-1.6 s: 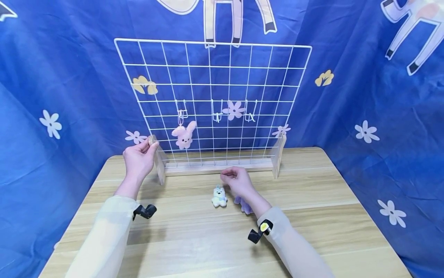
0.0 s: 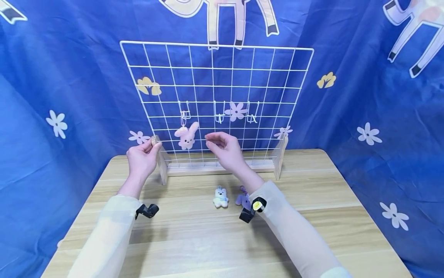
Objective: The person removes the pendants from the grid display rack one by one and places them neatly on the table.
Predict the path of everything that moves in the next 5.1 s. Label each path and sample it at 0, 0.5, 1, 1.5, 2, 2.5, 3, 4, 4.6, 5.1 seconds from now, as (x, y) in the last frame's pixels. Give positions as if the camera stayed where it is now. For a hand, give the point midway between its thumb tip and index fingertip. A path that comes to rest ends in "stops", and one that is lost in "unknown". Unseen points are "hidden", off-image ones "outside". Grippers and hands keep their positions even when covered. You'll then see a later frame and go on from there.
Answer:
pink plush bunny pendant: (187, 137) (187, 137) (187, 137) (187, 137) (180, 138) (187, 141) (186, 141) (185, 143) (181, 148) (183, 156)
right hand: (194, 140) (185, 133) (179, 126) (174, 122) (168, 120) (171, 118) (171, 116) (168, 116) (163, 121) (164, 129)

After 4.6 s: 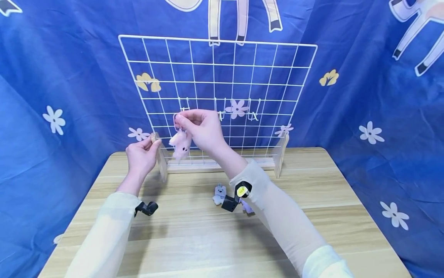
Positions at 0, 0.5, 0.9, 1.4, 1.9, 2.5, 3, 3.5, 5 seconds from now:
pink plush bunny pendant: (181, 145) (183, 153) (182, 162) (186, 174) (189, 182) (190, 195) (191, 201) (190, 210) (190, 207)
right hand: (163, 118) (164, 126) (165, 136) (169, 149) (172, 161) (173, 176) (174, 185) (172, 194) (170, 184)

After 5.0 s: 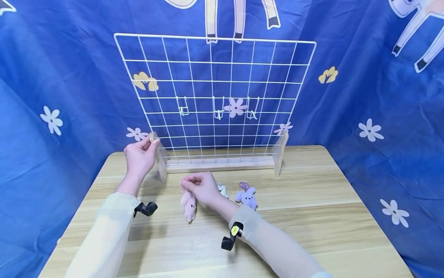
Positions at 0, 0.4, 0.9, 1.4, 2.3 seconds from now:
right hand: (169, 184) (168, 183) (169, 180) (172, 178) (192, 166)

